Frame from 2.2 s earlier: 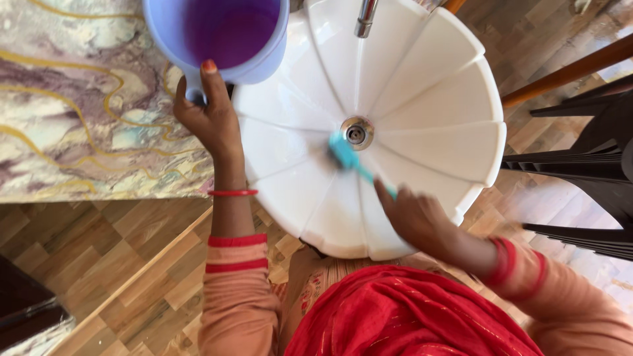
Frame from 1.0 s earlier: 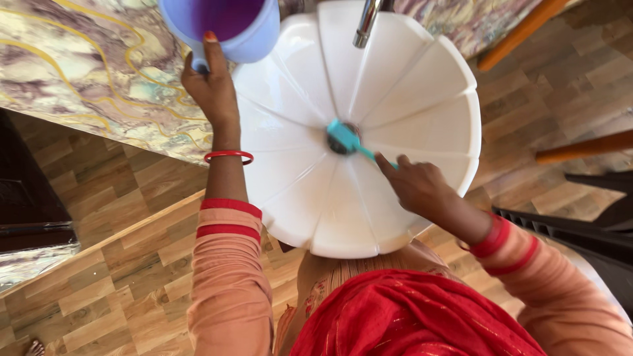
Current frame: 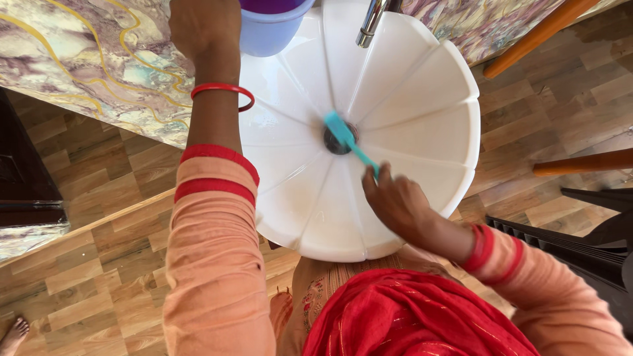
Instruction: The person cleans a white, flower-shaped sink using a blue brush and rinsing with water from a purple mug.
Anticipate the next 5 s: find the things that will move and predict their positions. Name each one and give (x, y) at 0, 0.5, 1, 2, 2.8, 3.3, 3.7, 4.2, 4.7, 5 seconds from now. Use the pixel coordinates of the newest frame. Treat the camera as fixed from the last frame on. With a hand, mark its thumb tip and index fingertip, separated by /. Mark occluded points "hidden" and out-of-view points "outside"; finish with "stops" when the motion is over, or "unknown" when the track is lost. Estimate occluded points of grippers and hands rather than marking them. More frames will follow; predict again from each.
purple plastic mug: (267, 15) (270, 12) (270, 3) outside outside outside outside outside outside outside
blue scrub brush: (354, 148) (350, 138) (354, 136) (389, 108) (338, 87) (337, 119) (310, 148) (316, 172) (320, 177) (308, 160)
right hand: (384, 187)/(376, 167) (384, 189)/(372, 164) (386, 187)/(375, 159) (398, 167)/(395, 140) (363, 146)/(359, 121) (366, 168)/(358, 144) (354, 190)/(340, 164) (360, 215)/(343, 187) (370, 211)/(349, 186) (357, 201)/(338, 175)

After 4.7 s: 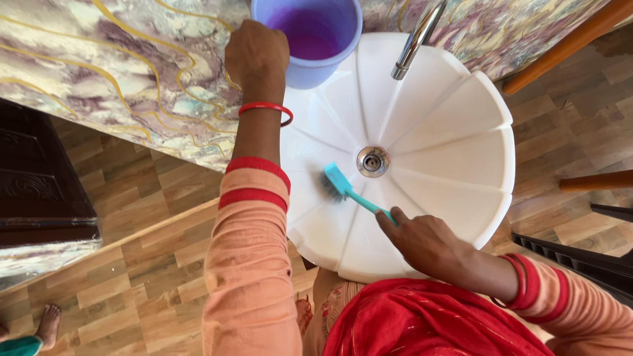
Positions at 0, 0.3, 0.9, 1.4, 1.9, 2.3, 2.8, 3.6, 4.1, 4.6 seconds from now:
purple plastic mug: (308, 32) (309, 33) (310, 38) (310, 43) (313, 51) (308, 41) (299, 30) (299, 30) (301, 32) (309, 41)
blue scrub brush: (355, 197) (342, 181) (343, 199) (360, 176) (389, 183) (393, 189) (381, 160) (379, 167) (363, 134) (357, 134)
left hand: (266, 32)/(259, 43) (266, 31)/(261, 42) (262, 29)/(257, 37) (263, 27)/(254, 33) (265, 20)/(254, 32) (259, 26)/(250, 36) (255, 25)/(246, 37) (255, 26)/(246, 42) (257, 25)/(249, 42) (261, 24)/(256, 36)
right hand: (405, 231)/(384, 206) (393, 220)/(372, 195) (392, 236)/(373, 210) (407, 213)/(388, 191) (419, 226)/(409, 199) (423, 231)/(411, 206) (416, 207)/(404, 182) (405, 205)/(399, 183) (393, 177)/(384, 154) (393, 183)/(382, 159)

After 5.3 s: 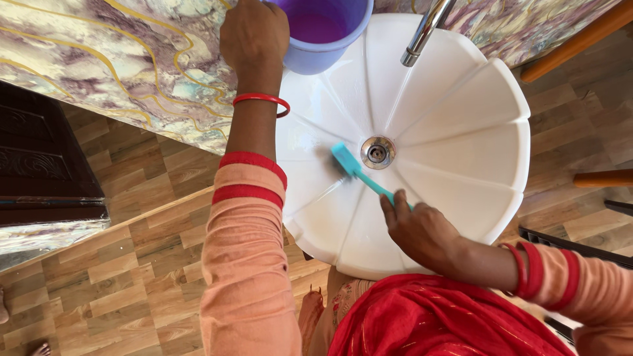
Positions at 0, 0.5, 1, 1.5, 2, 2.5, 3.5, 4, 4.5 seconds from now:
purple plastic mug: (316, 22) (317, 27) (320, 33) (319, 34) (319, 34) (316, 26) (303, 14) stops
blue scrub brush: (361, 176) (347, 190) (336, 184) (381, 183) (400, 172) (400, 167) (426, 130) (413, 153) (409, 156)
right hand: (404, 214)/(385, 189) (401, 232)/(378, 205) (384, 230)/(366, 202) (408, 229)/(402, 206) (434, 215)/(429, 197) (432, 210)/(423, 187) (439, 180)/(435, 152) (431, 196)/(427, 170) (429, 205)/(421, 176)

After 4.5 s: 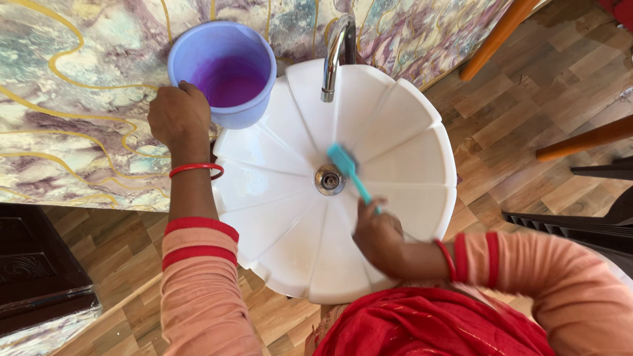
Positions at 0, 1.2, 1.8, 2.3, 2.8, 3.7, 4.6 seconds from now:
purple plastic mug: (224, 75) (224, 75) (225, 77) (224, 77) (222, 80) (237, 94) (236, 96)
blue scrub brush: (354, 177) (360, 171) (319, 153) (316, 169) (318, 187) (271, 217) (312, 223)
right hand: (382, 218)/(370, 193) (388, 210)/(378, 185) (355, 192)/(345, 173) (356, 200)/(338, 182) (353, 215)/(336, 196) (323, 250)/(300, 226) (355, 256)/(337, 235)

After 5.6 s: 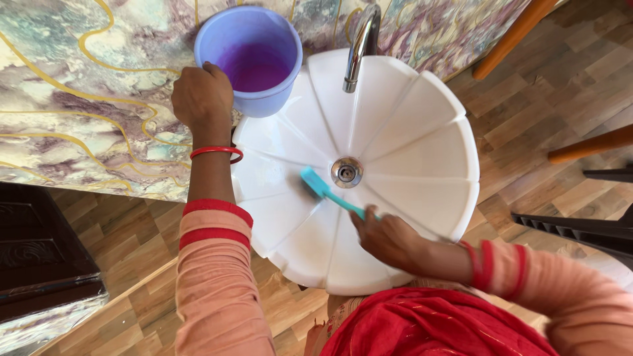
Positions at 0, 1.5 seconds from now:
blue scrub brush: (333, 197) (366, 210)
right hand: (375, 229)/(355, 210) (370, 263)/(377, 243)

